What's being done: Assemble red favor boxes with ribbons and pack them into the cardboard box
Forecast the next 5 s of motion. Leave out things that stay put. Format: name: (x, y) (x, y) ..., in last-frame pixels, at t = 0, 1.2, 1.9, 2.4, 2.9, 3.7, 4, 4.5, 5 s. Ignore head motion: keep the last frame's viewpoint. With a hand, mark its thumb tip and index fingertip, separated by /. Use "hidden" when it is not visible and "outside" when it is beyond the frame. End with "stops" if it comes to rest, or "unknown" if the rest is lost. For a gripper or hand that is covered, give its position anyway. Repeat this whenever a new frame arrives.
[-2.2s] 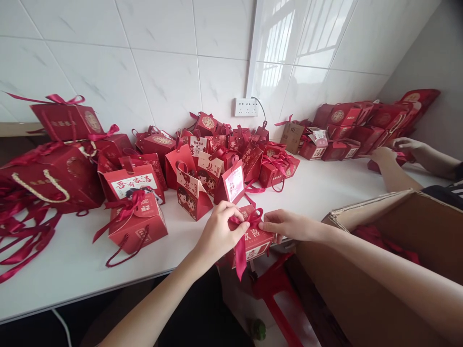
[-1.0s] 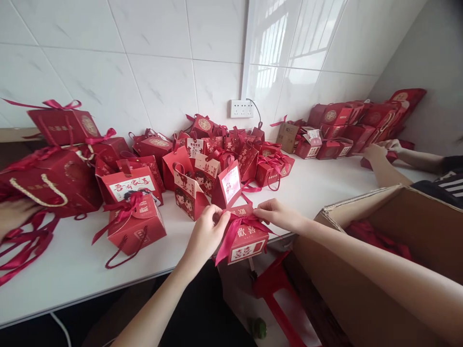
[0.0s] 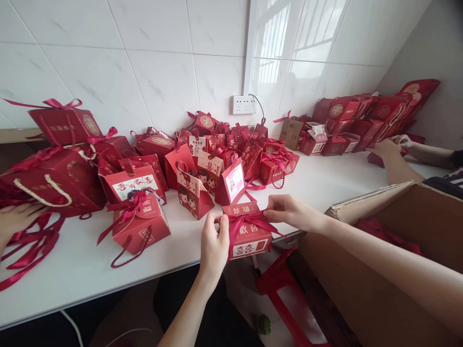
red favor box with ribbon bow and cord handle: (247, 232) (245, 230) (249, 233) (251, 231) (250, 232) (252, 231) (252, 230) (256, 221) (250, 222)
left hand: (224, 215)/(224, 225) (245, 212)/(246, 211) (251, 218)/(252, 219) (250, 215)/(249, 217) (249, 214)/(249, 217) (241, 205)/(237, 198) (238, 207)/(232, 221) (246, 213)/(243, 216) (272, 255)/(279, 259)
right hand: (262, 215)/(273, 215) (252, 241)/(250, 247) (256, 264)/(249, 265) (257, 224)/(282, 236) (265, 235)/(294, 241) (260, 198)/(275, 218) (261, 209)/(273, 217) (259, 245)/(250, 194) (258, 250)/(265, 199)

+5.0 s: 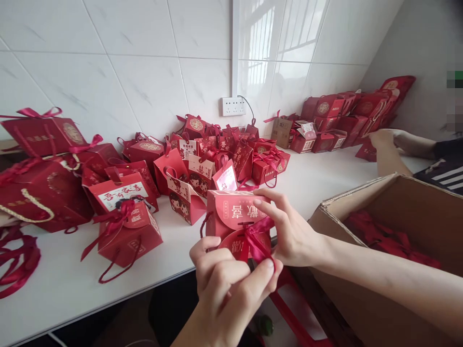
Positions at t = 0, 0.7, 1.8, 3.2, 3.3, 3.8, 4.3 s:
red favor box with ribbon bow and cord handle: (239, 227) (240, 228) (239, 228) (248, 212) (260, 208) (385, 197) outside
left hand: (262, 259)/(267, 263) (268, 261)/(270, 270) (266, 261)/(269, 268) (207, 201)/(207, 209) (222, 203)/(221, 210) (328, 241)/(331, 218) (353, 255)/(363, 237)
right hand: (248, 254)/(252, 202) (250, 257)/(252, 202) (250, 253)/(252, 203) (263, 219)/(257, 183) (282, 186)/(261, 194) (455, 180)/(398, 198) outside

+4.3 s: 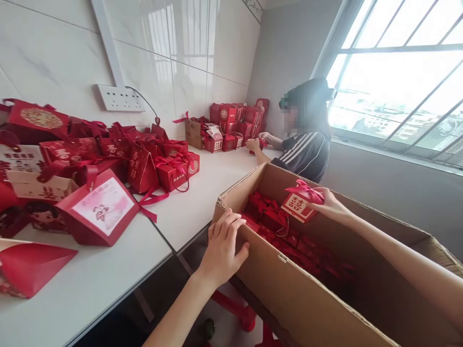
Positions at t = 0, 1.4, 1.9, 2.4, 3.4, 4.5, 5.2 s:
red favor box with ribbon bow and cord handle: (302, 202) (291, 233) hidden hidden hidden hidden hidden
red favor box with ribbon bow and cord handle: hidden hidden hidden hidden (146, 249) (154, 262) (164, 257)
left hand: (242, 240)/(245, 222) (245, 244)/(246, 223) (66, 278)/(45, 251) unknown
right hand: (310, 200)/(311, 193) (299, 236)/(297, 226) unknown

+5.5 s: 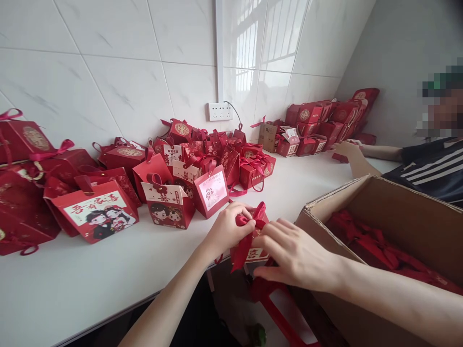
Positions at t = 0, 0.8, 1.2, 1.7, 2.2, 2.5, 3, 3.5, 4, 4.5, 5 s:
left hand: (254, 222)/(252, 224) (258, 224)/(258, 226) (251, 216)/(240, 210) (238, 218)/(232, 232) (233, 219)/(230, 232) (234, 218)/(231, 216) (236, 206)/(244, 212) (242, 217)/(244, 215) (243, 217)/(244, 218) (243, 217)/(244, 219) (246, 215)/(245, 218)
right hand: (253, 262)/(257, 247) (270, 210)/(271, 200) (260, 215)/(269, 221) (261, 217)/(274, 224) (262, 215)/(278, 221) (260, 222)/(272, 210) (261, 231)/(263, 229) (265, 228)/(265, 234) (263, 235)/(266, 238) (258, 256)/(277, 264) (261, 256)/(269, 259)

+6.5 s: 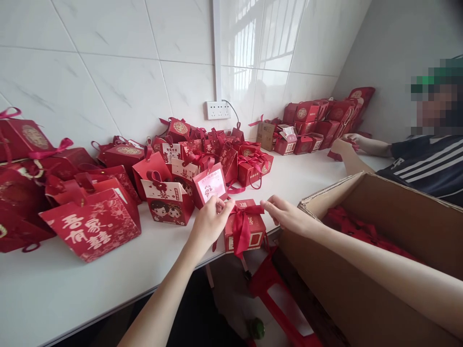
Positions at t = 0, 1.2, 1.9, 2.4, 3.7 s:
red favor box with ribbon bow and cord handle: (244, 227) (247, 226) (248, 223) (245, 219) (251, 216)
left hand: (232, 200)/(225, 212) (231, 202)/(224, 216) (235, 233)/(226, 233) (202, 215)/(201, 215) (221, 210)/(216, 214)
right hand: (259, 200)/(269, 213) (253, 218)/(257, 198) (254, 239)/(253, 194) (255, 237)/(254, 194) (259, 236)/(265, 191)

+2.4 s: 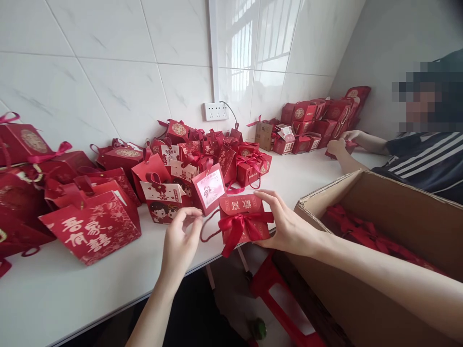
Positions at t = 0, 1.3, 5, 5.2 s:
red favor box with ribbon bow and cord handle: (244, 219) (248, 216) (404, 271) hidden
left hand: (201, 215)/(200, 216) (219, 210)/(215, 214) (316, 265)/(323, 231) (264, 245)/(268, 222)
right hand: (254, 236)/(252, 194) (257, 236)/(262, 191) unknown

